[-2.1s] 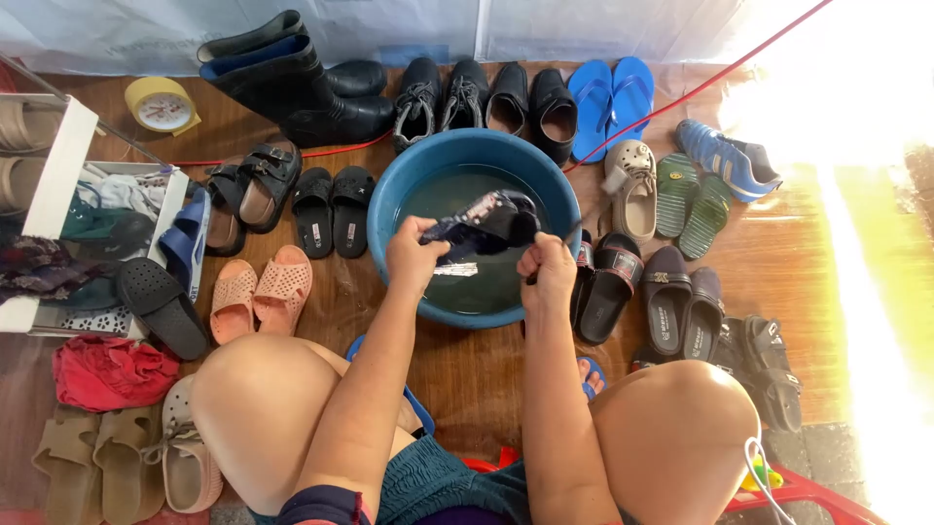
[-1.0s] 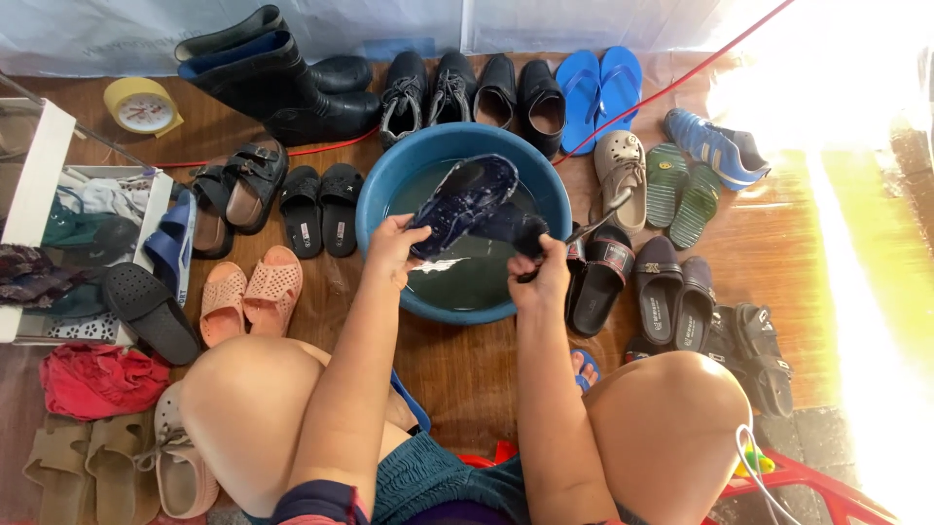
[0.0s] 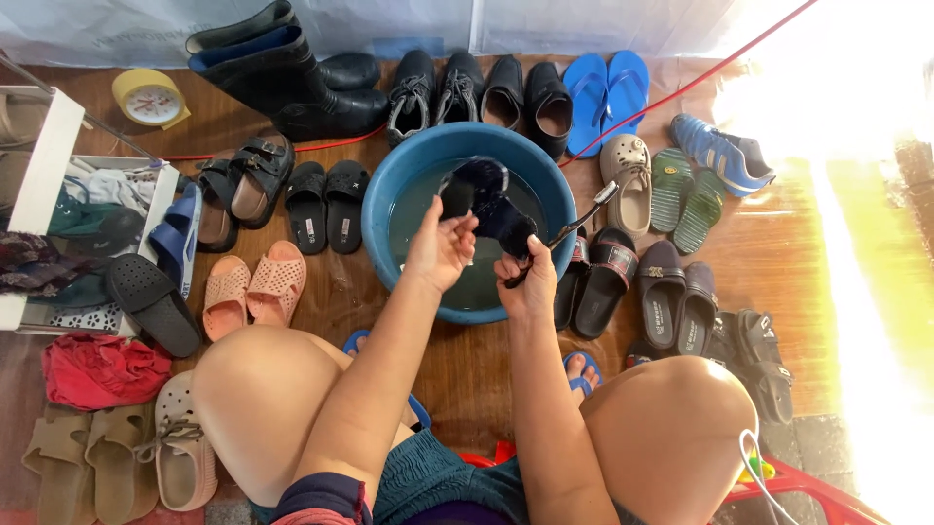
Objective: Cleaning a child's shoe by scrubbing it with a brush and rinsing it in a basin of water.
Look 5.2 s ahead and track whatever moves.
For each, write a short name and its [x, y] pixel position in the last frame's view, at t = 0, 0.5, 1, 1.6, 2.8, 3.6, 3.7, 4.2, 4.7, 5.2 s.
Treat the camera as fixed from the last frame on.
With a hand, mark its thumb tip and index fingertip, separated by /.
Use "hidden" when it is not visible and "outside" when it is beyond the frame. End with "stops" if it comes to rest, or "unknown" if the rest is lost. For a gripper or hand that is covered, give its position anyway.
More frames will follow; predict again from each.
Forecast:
child's navy sandal with Captain America shield: [479, 197] [447, 183] [444, 194] [433, 195] [430, 187] [417, 190] [415, 189] [404, 188] [398, 186] [394, 189]
black toothbrush: [575, 225] [567, 216] [528, 207] [519, 209] [532, 194] [550, 200] [545, 198] [453, 207] [476, 210] [451, 220]
left hand: [434, 195]/[466, 214] [471, 178]/[464, 200] [483, 229]/[476, 212] [479, 229]/[474, 211] [462, 212]/[464, 211] [460, 214]/[458, 209] [462, 212]/[457, 207] [435, 214]/[434, 198] [432, 206]/[432, 195] [439, 212]/[435, 223]
right hand: [534, 234]/[534, 258] [526, 232]/[522, 235] [510, 223]/[512, 215] [505, 227]/[503, 221] [489, 231]/[494, 236] [505, 232]/[500, 226] [505, 230]/[495, 228] [479, 242]/[476, 223] [488, 238]/[484, 223] [474, 250]/[473, 234]

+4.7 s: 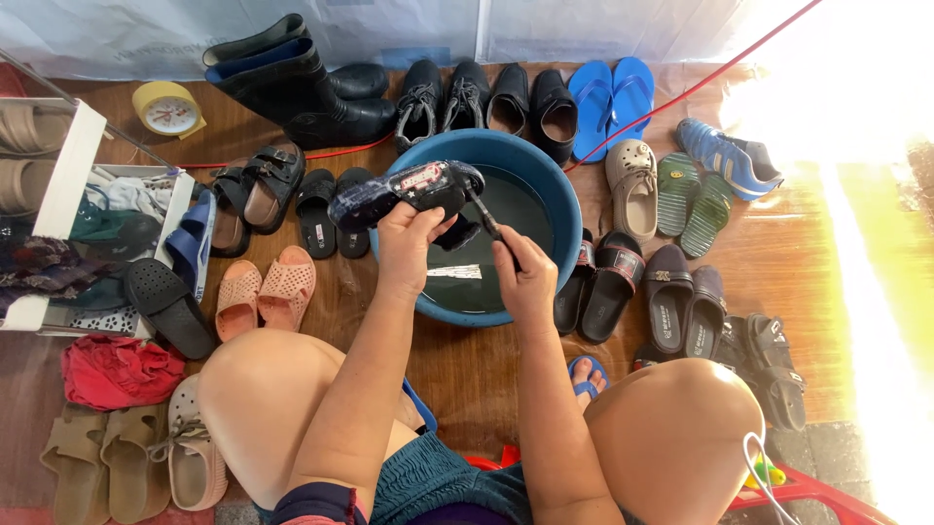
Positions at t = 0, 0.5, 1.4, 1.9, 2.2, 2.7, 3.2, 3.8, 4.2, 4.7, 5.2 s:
black toothbrush: [485, 216] [460, 226] [463, 226] [482, 218] [488, 209] [473, 223] [476, 227] [481, 227] [462, 226] [495, 210] [498, 209]
left hand: [442, 212]/[441, 201] [448, 218]/[444, 228] [446, 216]/[435, 238] [448, 218]/[441, 236] [448, 219]/[447, 229] [435, 208]/[433, 203] [433, 211]/[428, 208] [445, 224]/[448, 218] [450, 218]/[442, 229] [459, 219]/[445, 228] [454, 219]/[449, 208]

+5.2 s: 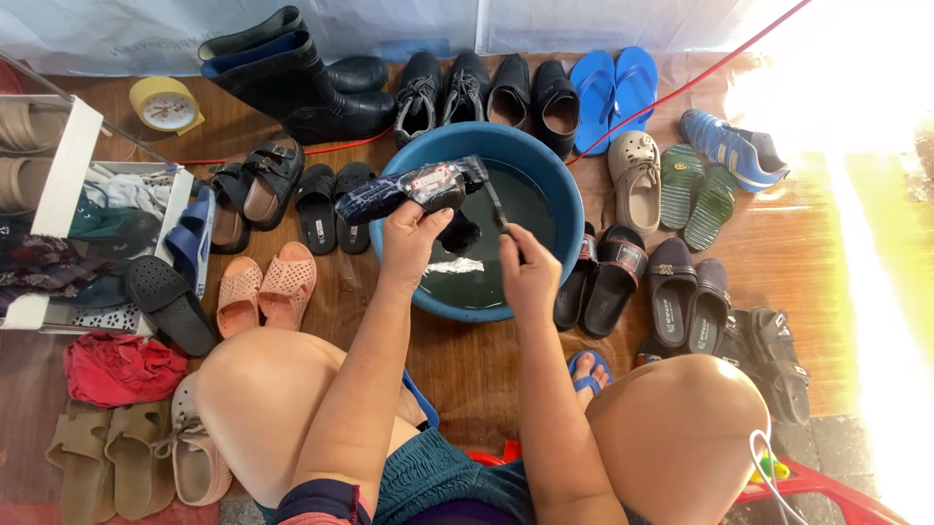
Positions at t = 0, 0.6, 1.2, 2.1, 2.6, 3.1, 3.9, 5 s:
child's navy sandal with Captain America shield: [410, 188] [404, 191] [402, 191] [408, 190] [423, 198] [443, 207] [427, 195] [409, 195]
black toothbrush: [496, 204] [471, 219] [479, 219] [462, 219] [499, 206] [511, 195] [501, 193] [490, 206]
left hand: [451, 215]/[446, 204] [446, 210]/[442, 198] [440, 208]/[434, 214] [450, 208]/[447, 215] [459, 213]/[456, 222] [471, 233]/[470, 244] [471, 215]/[463, 217] [461, 217]/[451, 214]
right hand: [504, 240]/[503, 229] [484, 247]/[484, 235] [491, 246]/[490, 236] [481, 250]/[480, 239] [487, 258]/[490, 230] [487, 240]/[497, 234] [508, 231]/[505, 222] [499, 245]/[495, 237]

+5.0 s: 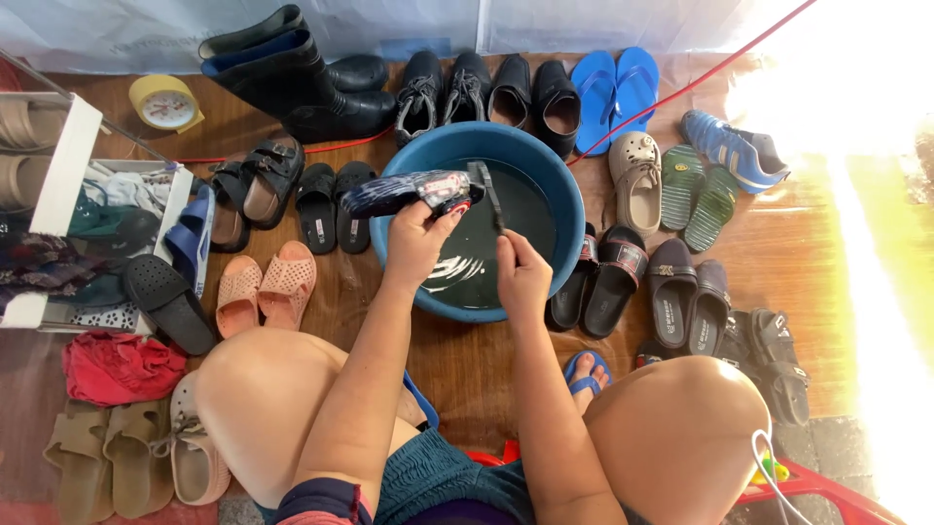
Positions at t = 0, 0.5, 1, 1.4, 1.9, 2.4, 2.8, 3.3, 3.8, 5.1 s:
child's navy sandal with Captain America shield: [412, 193] [414, 192] [408, 192] [418, 196] [407, 196] [400, 193] [403, 196] [421, 195] [438, 192] [464, 216]
black toothbrush: [493, 204] [459, 220] [482, 212] [478, 217] [458, 225] [463, 227] [472, 222] [490, 214] [477, 215] [530, 195]
left hand: [464, 215]/[453, 212] [460, 216]/[447, 228] [460, 212]/[444, 218] [457, 207]/[449, 210] [433, 212]/[430, 207] [429, 226]/[434, 204] [425, 227]/[433, 214] [430, 225]/[424, 210] [399, 170]/[408, 181] [465, 225]/[499, 223]
right hand: [501, 243]/[498, 235] [474, 249]/[474, 239] [495, 246]/[495, 237] [487, 245]/[488, 237] [471, 253]/[473, 243] [478, 252]/[478, 243] [484, 249]/[485, 239] [501, 243]/[500, 232] [492, 248]/[490, 240] [501, 230]/[517, 229]

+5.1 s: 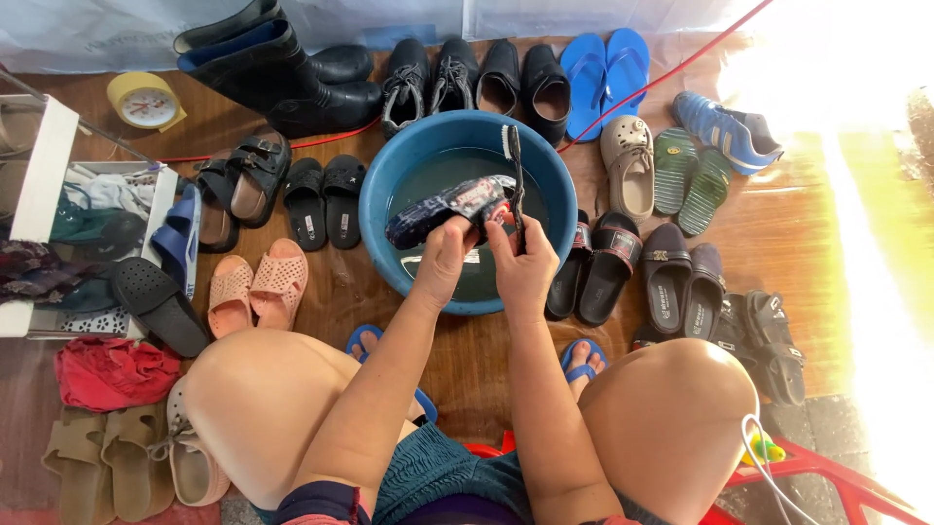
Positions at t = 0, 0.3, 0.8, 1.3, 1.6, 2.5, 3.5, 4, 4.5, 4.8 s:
child's navy sandal with Captain America shield: [451, 210] [429, 191] [409, 185] [416, 189] [420, 198] [418, 186] [414, 187] [418, 188] [407, 190] [404, 190]
black toothbrush: [517, 187] [473, 207] [456, 219] [456, 227] [462, 218] [462, 216] [454, 228] [486, 205] stops
left hand: [452, 220]/[487, 216] [414, 187]/[411, 200] [383, 183]/[384, 189] [390, 189]/[392, 193] [390, 190]/[393, 196] [388, 185]/[394, 187] [383, 185]/[388, 188] [387, 190]/[392, 193] [424, 196]/[409, 191] [432, 198]/[410, 186]
right hand: [488, 224]/[504, 222] [477, 237]/[477, 236] [464, 247]/[464, 251] [463, 249]/[463, 258] [473, 248]/[468, 256] [472, 245]/[468, 252] [469, 254]/[467, 265] [495, 239]/[486, 249] stops

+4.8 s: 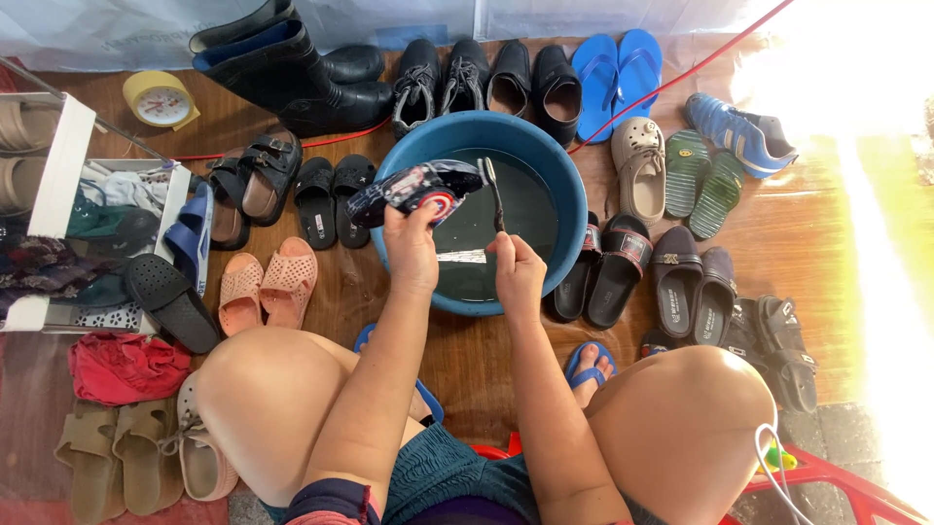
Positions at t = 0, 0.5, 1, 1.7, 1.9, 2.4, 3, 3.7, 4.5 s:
child's navy sandal with Captain America shield: [414, 191] [407, 200] [406, 193] [386, 196] [389, 207] [397, 210] [389, 178] [400, 181] [411, 183]
black toothbrush: [496, 201] [479, 211] [484, 227] [520, 206] [501, 224] [490, 233] [491, 207] [456, 249] hidden
left hand: [442, 199]/[421, 187] [417, 188]/[409, 194] [437, 218]/[426, 215] [413, 210]/[397, 199] [412, 219]/[398, 208] [420, 222]/[405, 210] [397, 179]/[394, 175] [417, 189]/[407, 169] [419, 190]/[419, 180]
right hand: [504, 236]/[490, 253] [491, 241]/[490, 232] [507, 244]/[505, 232] [503, 235]/[511, 238] [508, 253]/[512, 250] [508, 256]/[510, 258] [507, 247]/[498, 221] [481, 271]/[470, 252] [493, 259]/[481, 234]

